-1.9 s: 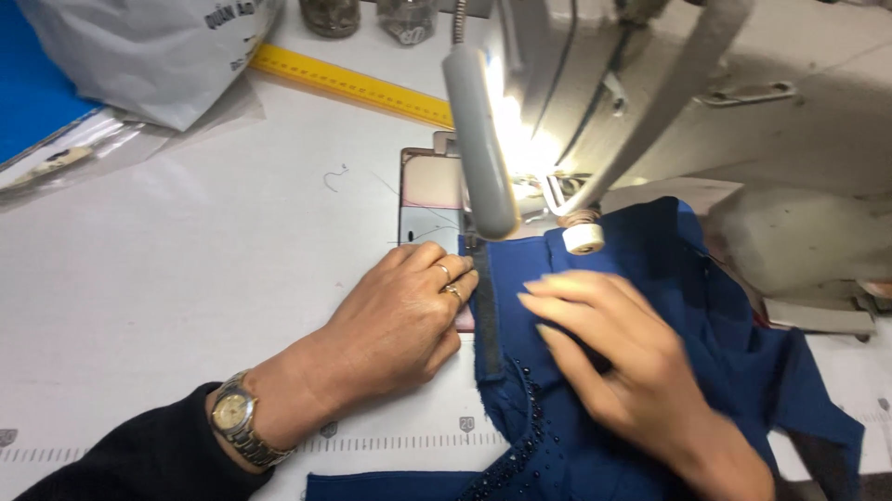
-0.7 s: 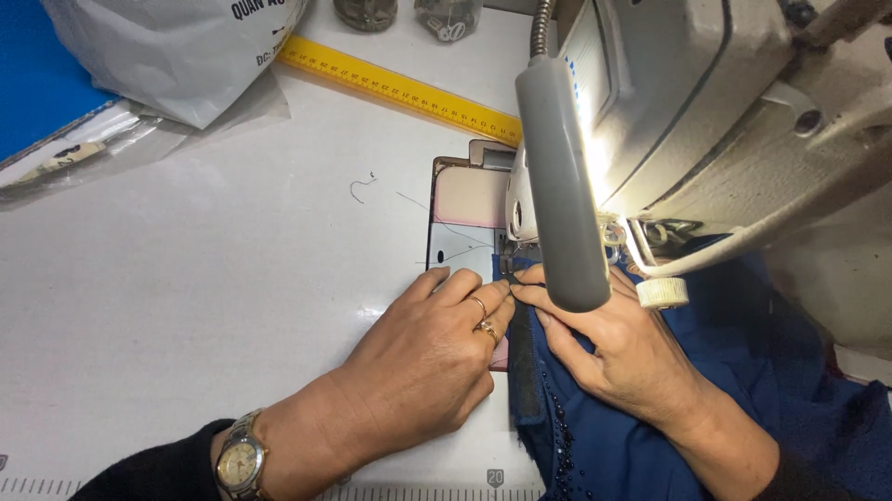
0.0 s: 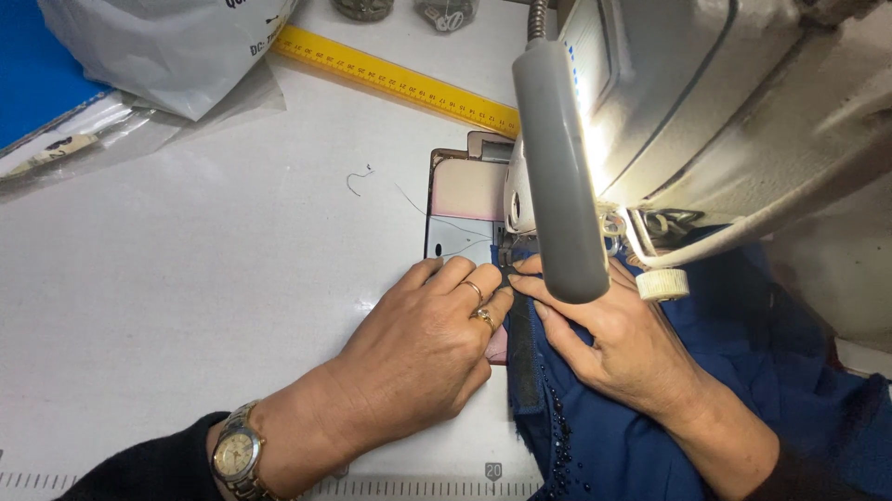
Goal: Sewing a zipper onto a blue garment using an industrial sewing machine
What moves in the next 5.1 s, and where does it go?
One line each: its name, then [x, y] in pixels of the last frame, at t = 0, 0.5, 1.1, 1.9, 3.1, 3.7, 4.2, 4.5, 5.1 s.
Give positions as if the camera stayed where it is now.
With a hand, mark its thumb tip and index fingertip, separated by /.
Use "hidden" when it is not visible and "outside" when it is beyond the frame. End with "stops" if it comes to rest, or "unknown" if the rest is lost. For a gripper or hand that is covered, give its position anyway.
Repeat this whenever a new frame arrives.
blue beaded garment: [669, 397] [669, 392] [662, 404] [651, 417] [669, 454] [667, 447] [670, 455] [667, 452] [674, 447]
dark zipper strip: [521, 334] [520, 323] [511, 323] [512, 309] [532, 304] [532, 306] [532, 315] [528, 323] [525, 323]
left hand: [484, 345]/[501, 309] [483, 334]/[498, 301] [474, 326]/[496, 288] [500, 350]/[461, 349] [541, 382]/[527, 389] [517, 327]/[488, 303] [536, 393]/[528, 371] [519, 386]/[527, 366] [525, 378]/[505, 373]
right hand: [538, 307]/[514, 283] [535, 307]/[510, 272] [535, 341]/[513, 328] [541, 318]/[533, 315] [561, 309]/[566, 311] [552, 314]/[563, 319] [547, 325]/[552, 330] [540, 334]/[542, 336] [541, 347]/[535, 345]

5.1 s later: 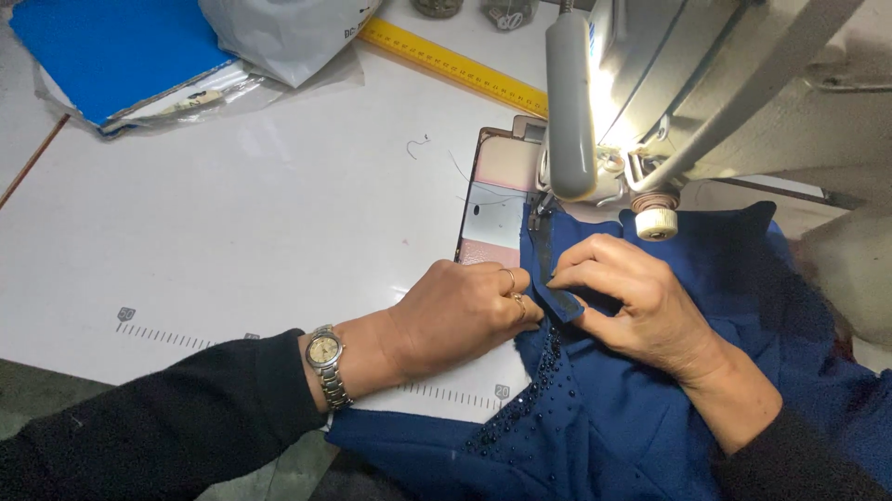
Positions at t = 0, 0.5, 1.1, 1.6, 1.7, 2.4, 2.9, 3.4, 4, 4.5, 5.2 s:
blue beaded garment: [662, 383] [665, 357] [650, 341] [639, 338] [641, 339] [640, 341] [639, 339] [645, 343] stops
left hand: [538, 316]/[521, 312] [540, 339]/[505, 305] [537, 343]/[501, 308] [544, 321]/[495, 321] [542, 329]/[497, 321] [541, 326]/[501, 316] [542, 322]/[521, 280] [536, 338]/[535, 259] [539, 335]/[538, 257] [537, 339]/[530, 257] [527, 324]/[520, 268]
right hand: [555, 292]/[550, 288] [554, 292]/[547, 282] [547, 287]/[553, 283] [542, 289]/[545, 288] [541, 291]/[544, 288] [537, 296]/[544, 290] [536, 299]/[546, 289] [539, 297]/[548, 287] [542, 297]/[547, 286] [545, 295]/[547, 287] [547, 291]/[546, 252]

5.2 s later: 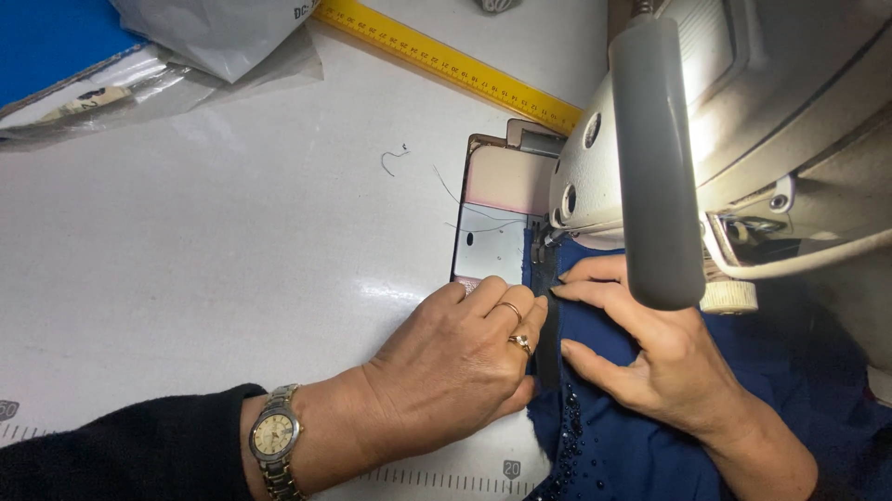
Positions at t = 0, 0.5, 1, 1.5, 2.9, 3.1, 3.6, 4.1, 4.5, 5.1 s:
left hand: [539, 375]/[530, 310] [541, 369]/[521, 326] [549, 382]/[540, 299] [535, 371]/[546, 297] [532, 368]/[549, 293] [534, 367]/[518, 329] [540, 373]/[544, 294] [550, 380]/[549, 294] [547, 381]/[551, 290] [550, 373]/[550, 287]
right hand: [563, 338]/[562, 291] [561, 346]/[548, 303] [556, 336]/[559, 291] [561, 333]/[573, 301] [561, 325]/[567, 290] [562, 326]/[566, 289] [564, 325]/[576, 273] [559, 330]/[556, 285] [554, 331]/[553, 288] [561, 324]/[552, 277]

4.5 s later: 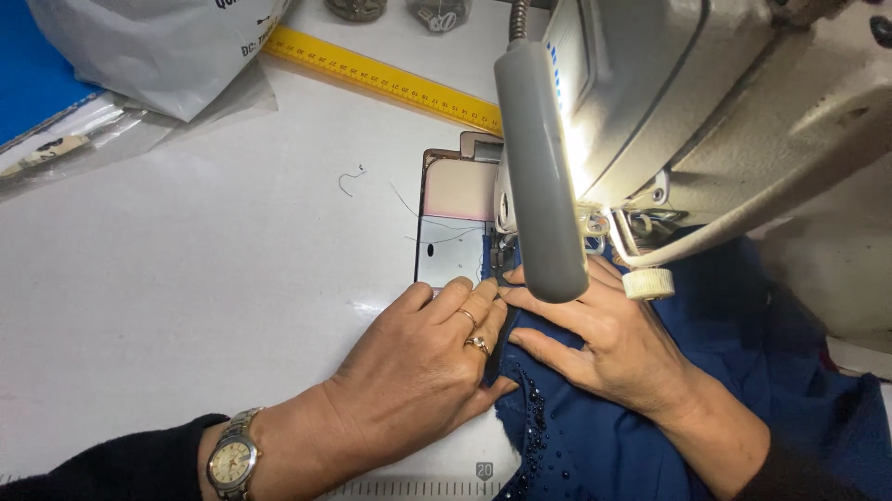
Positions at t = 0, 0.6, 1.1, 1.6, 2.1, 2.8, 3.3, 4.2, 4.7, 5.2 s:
blue beaded garment: [648, 411] [646, 402] [646, 396] [645, 389] [642, 389] [637, 387] stops
left hand: [511, 384]/[506, 295] [513, 376]/[504, 292] [499, 364]/[498, 296] [499, 361]/[497, 290] [510, 367]/[484, 297] [510, 370]/[463, 316] [511, 373]/[465, 316] [508, 370]/[465, 312] [505, 366]/[461, 340] [504, 365]/[464, 338]
right hand: [513, 335]/[507, 293] [520, 327]/[505, 282] [524, 321]/[507, 279] [525, 322]/[511, 280] [532, 330]/[519, 319] [518, 326]/[523, 320] [517, 328]/[521, 322] [515, 341]/[523, 324] [515, 336]/[514, 319] [521, 330]/[507, 318]

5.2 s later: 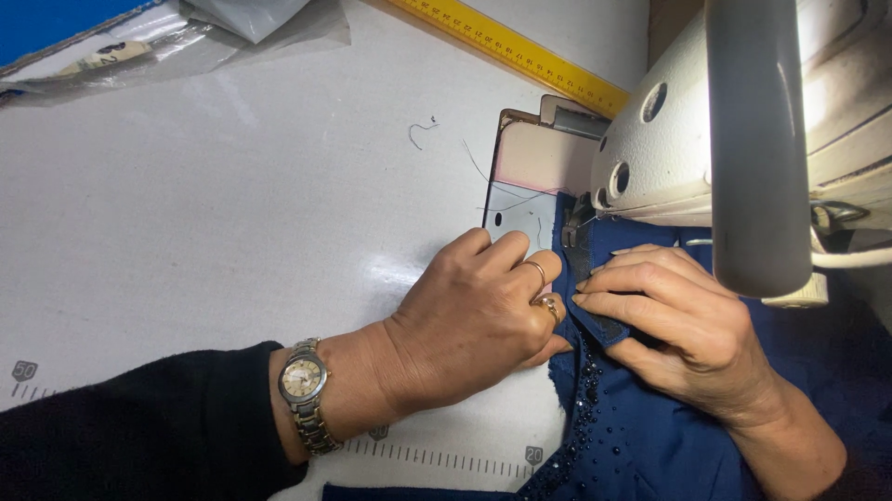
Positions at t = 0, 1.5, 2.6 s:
left hand: [563, 349]/[527, 315] [563, 347]/[552, 295] [562, 347]/[563, 289]

